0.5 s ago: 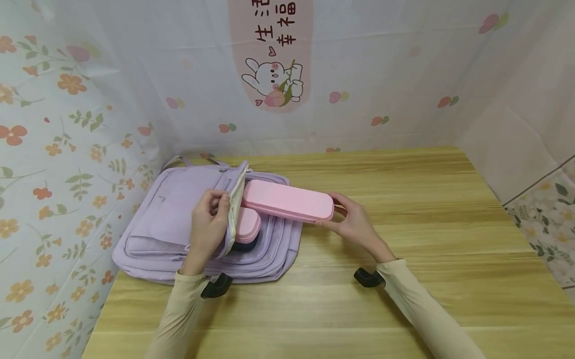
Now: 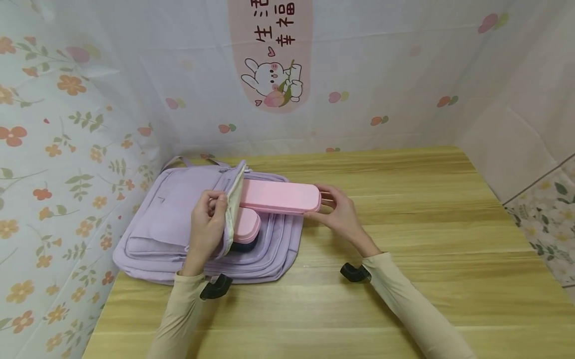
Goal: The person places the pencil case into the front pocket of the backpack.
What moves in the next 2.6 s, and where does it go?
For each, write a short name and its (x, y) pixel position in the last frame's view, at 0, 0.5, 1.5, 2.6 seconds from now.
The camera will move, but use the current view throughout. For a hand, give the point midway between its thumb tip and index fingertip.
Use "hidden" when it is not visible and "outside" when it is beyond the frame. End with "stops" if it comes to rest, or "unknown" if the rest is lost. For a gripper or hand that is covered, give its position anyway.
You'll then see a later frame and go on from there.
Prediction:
pink pencil case: (276, 195) (267, 196) (256, 195) hidden
right hand: (312, 201) (304, 202) (277, 201) unknown

